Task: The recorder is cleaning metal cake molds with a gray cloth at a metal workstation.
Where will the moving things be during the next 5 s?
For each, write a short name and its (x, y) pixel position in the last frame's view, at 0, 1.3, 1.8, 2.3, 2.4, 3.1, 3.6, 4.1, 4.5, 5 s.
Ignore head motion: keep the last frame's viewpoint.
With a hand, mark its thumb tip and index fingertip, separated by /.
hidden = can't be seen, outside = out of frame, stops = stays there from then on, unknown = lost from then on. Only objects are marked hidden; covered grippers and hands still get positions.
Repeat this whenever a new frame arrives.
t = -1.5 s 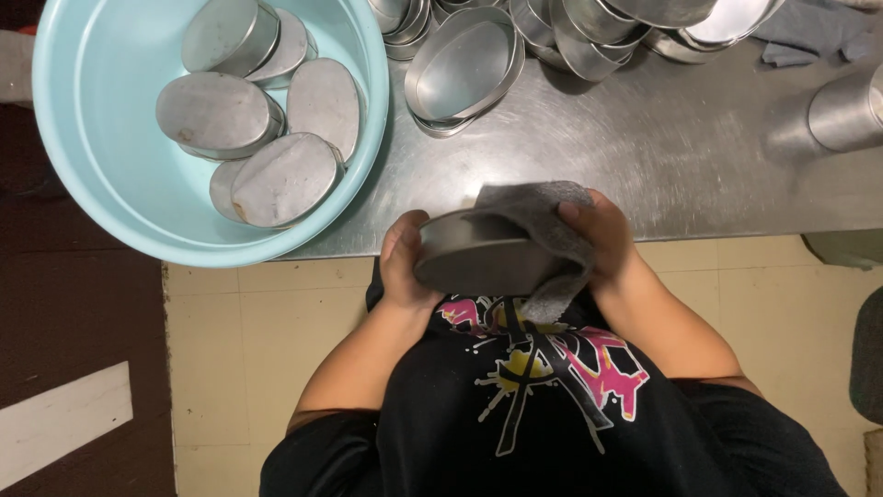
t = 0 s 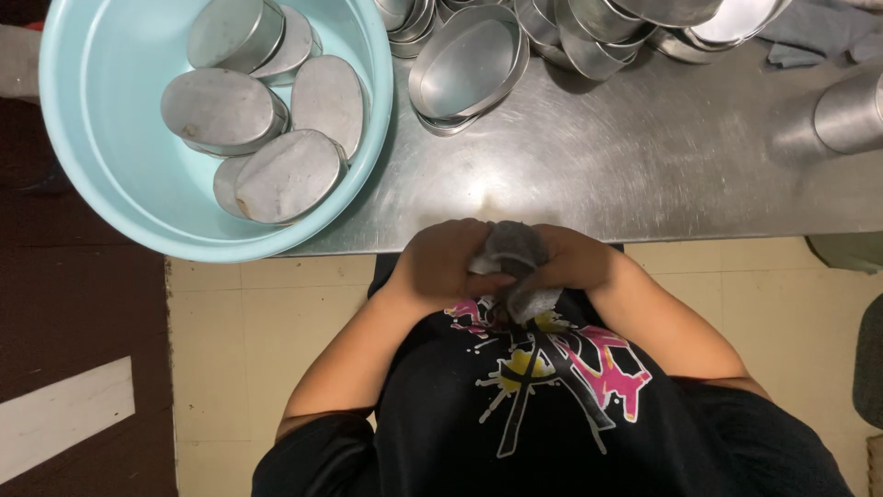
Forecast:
oval metal cake mold: hidden (429, 236) (438, 254) (448, 255) (450, 255) (433, 234) (445, 238) (456, 242) (488, 258) (494, 168)
gray cloth: (515, 268) (480, 291) (504, 291) (492, 267) (495, 274) (507, 267) (506, 270) (499, 300) (553, 219) (523, 216)
left hand: (507, 282)/(492, 243) (380, 187)/(424, 201) (352, 205)/(400, 215) (471, 295)/(460, 251) (457, 270)/(452, 233) (352, 199)/(402, 200) (475, 298)/(481, 235) (379, 202)/(445, 196) (376, 221)/(435, 216) (483, 281)/(496, 281)
right hand: (523, 295)/(493, 264) (497, 324)/(461, 282) (517, 324)/(501, 311) (525, 306)/(488, 267) (515, 324)/(475, 279) (533, 310)/(496, 297) (548, 303)/(508, 281) (475, 320)/(454, 245) (575, 228)/(546, 202) (485, 256)/(484, 241)

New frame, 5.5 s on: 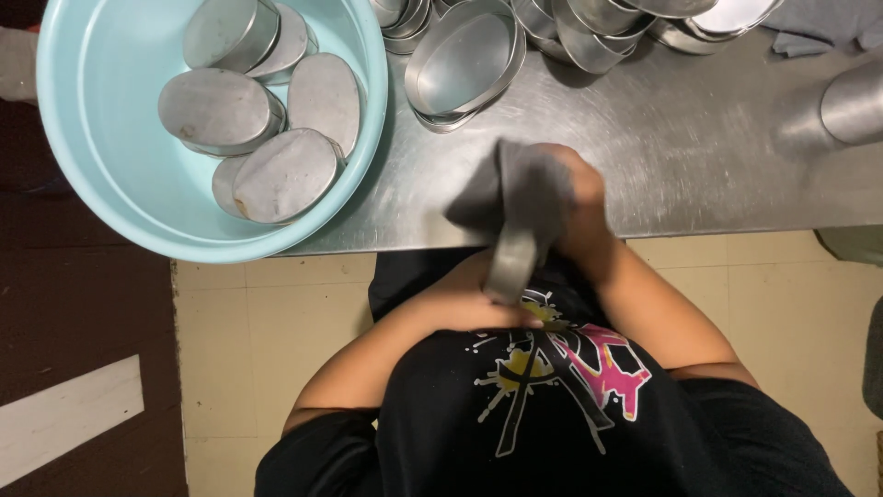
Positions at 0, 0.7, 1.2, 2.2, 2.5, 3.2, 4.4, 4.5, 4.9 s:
oval metal cake mold: (516, 242) (504, 128) (463, 27) (446, 40) (453, 31) stops
gray cloth: (524, 193) (584, 152) (568, 157) stops
left hand: (529, 322)/(524, 276) (506, 178)/(476, 161) (482, 73)/(444, 73) (408, 102)/(382, 40) (459, 104)/(465, 63) (456, 105)/(460, 44) (315, 155)/(278, 116) (311, 162)/(278, 119) (278, 180)/(257, 138)
right hand: (531, 181)/(528, 162) (633, 134)/(616, 147) (582, 151)/(580, 158) (578, 155)/(577, 160) stops

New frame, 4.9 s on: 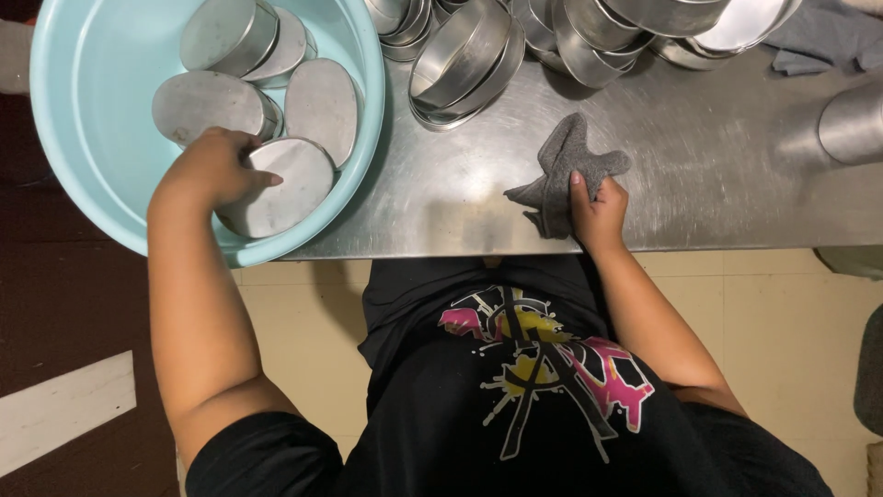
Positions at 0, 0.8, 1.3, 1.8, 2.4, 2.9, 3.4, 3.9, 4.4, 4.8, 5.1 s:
gray cloth: (564, 173) (568, 172) (547, 191) (510, 234) (544, 206) (494, 245) (502, 267) (504, 262) (510, 250) (519, 241) (518, 239)
oval metal cake mold: (276, 186) (343, 169) (458, 183) (477, 180) (493, 212) (463, 211) (483, 249) (483, 241) (484, 235) (485, 230) (479, 221)
left hand: (276, 189)/(257, 147) (300, 179)/(294, 177) (455, 191)/(473, 179) (478, 207)/(497, 198) (532, 271)/(527, 236) (446, 202)/(483, 216) (502, 257)/(520, 277) (508, 298)/(516, 241) (473, 209)/(510, 220) (489, 224)/(515, 232) (485, 228)/(499, 224)
right hand: (576, 174)/(576, 180) (579, 173)/(578, 175) (543, 224)/(532, 201) (502, 254)/(495, 238) (531, 234)/(527, 211) (487, 268)/(477, 243) (491, 291)/(499, 205) (516, 300)/(501, 222) (519, 251)/(525, 210) (552, 210)/(527, 204) (522, 209)/(530, 182)

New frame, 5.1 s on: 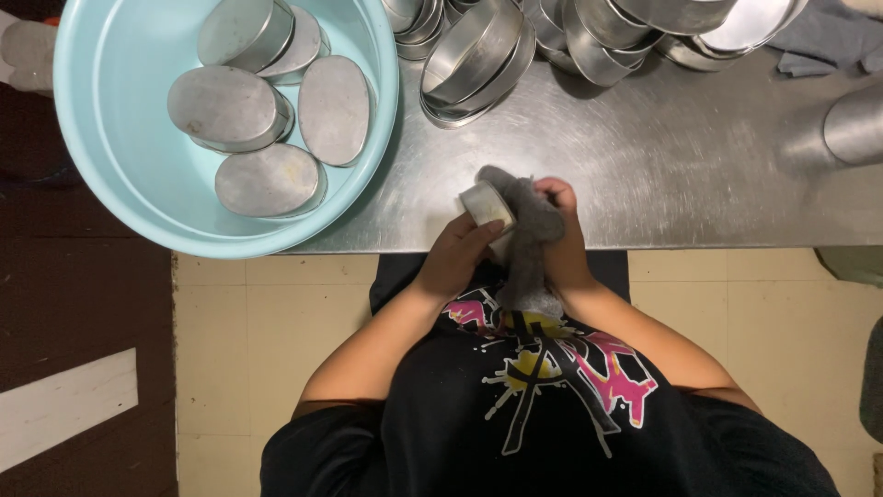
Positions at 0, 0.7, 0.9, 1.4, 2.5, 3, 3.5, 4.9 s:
gray cloth: (528, 237) (500, 227) (517, 224) (512, 234) (539, 210) (528, 231) (541, 213) (526, 233)
oval metal cake mold: (490, 218) (473, 201) (476, 203) (472, 199) (506, 195) (495, 182) (509, 209) (504, 190)
left hand: (495, 226)/(509, 223) (486, 228)/(489, 187) (489, 250)/(504, 210) (502, 255)/(506, 203) (499, 286)/(508, 264) (522, 281)/(528, 212) (504, 302)/(516, 287) (529, 286)/(534, 221)
right hand: (533, 208)/(541, 180) (512, 249)/(501, 206) (521, 236)/(511, 188) (509, 246)/(501, 209) (539, 213)/(532, 193) (517, 226)/(527, 179) (541, 212)/(540, 178) (505, 259)/(538, 183)

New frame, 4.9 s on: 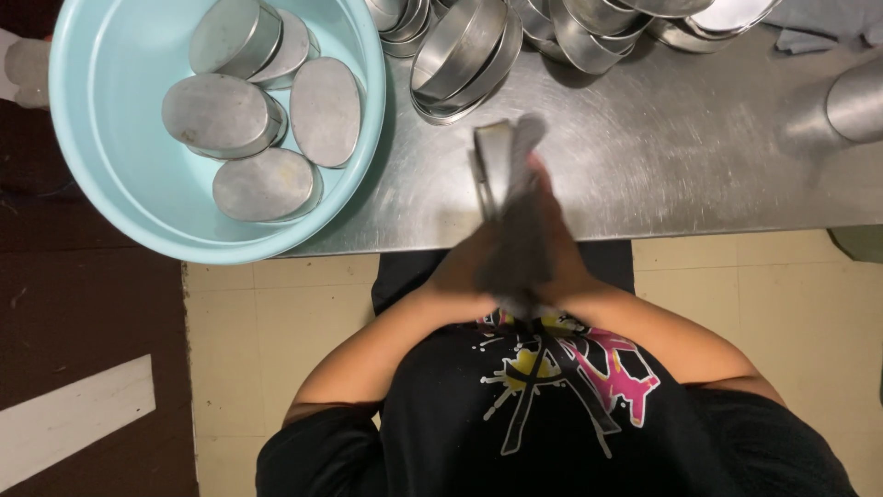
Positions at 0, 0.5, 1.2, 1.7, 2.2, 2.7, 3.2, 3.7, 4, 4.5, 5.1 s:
gray cloth: (521, 229) (582, 208) (608, 226) (518, 256) (608, 208) (525, 218) (566, 187) (547, 199) (602, 223) (560, 232) (526, 266)
oval metal cake mold: (497, 186) (539, 240) (560, 226) (538, 208) (545, 238) (556, 204) (539, 250) (536, 251) (557, 244) (521, 236) (474, 194)
left hand: (526, 282)/(529, 216) (519, 314)/(524, 304) (534, 325)/(546, 297) (503, 282)/(528, 268) (524, 332)/(538, 309) (519, 297)/(526, 290) (525, 330)/(539, 303) (531, 319)/(543, 301) (526, 319)/(541, 290) (536, 262)/(512, 231) (411, 210)/(445, 185)
right hand: (501, 256)/(531, 178) (546, 186)/(546, 174) (508, 251)/(511, 233) (506, 281)/(509, 266) (545, 169)/(561, 160) (527, 278)/(506, 245) (593, 194)/(569, 163) (577, 256)/(537, 227) (594, 156)/(568, 158) (565, 189)/(547, 188) (552, 219)/(531, 199)

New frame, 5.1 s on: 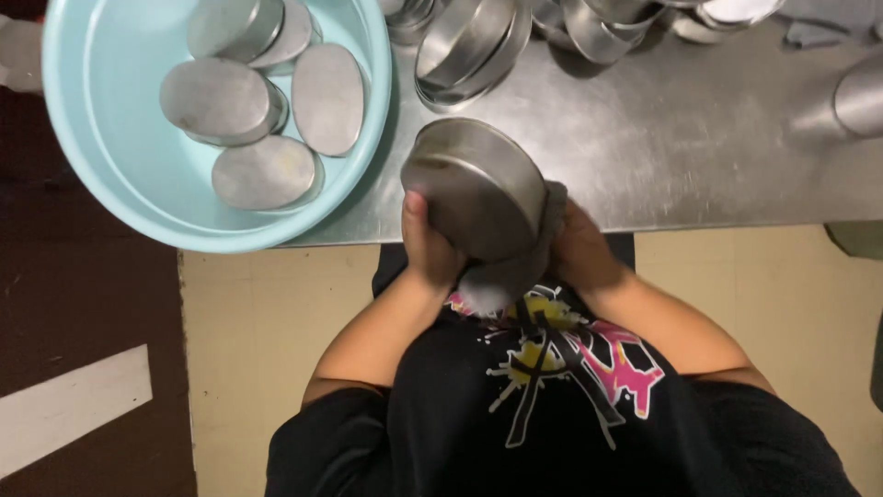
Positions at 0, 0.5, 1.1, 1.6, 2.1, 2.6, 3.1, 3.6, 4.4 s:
gray cloth: (524, 262) (566, 250) (551, 278) (555, 284) (534, 261) (553, 268) (547, 273) (519, 259) (519, 290)
oval metal cake mold: (473, 189) (505, 237) (480, 274) (490, 252) (496, 255) (467, 262) (495, 283) (493, 255) (484, 285)
left hand: (409, 205)/(443, 180) (463, 233)/(462, 231) (412, 224)/(434, 249) (397, 204)/(432, 219) (462, 214)/(469, 239) (382, 206)/(407, 246) (472, 271)/(448, 273) (504, 251)/(469, 261) (495, 261)/(470, 284)
right hand: (551, 215)/(529, 195) (579, 223)/(559, 207) (568, 293)/(542, 277) (574, 277)/(552, 254) (552, 272)/(519, 239) (556, 285)/(531, 271) (541, 285)/(537, 276) (518, 283)/(509, 269) (527, 315)/(507, 294)

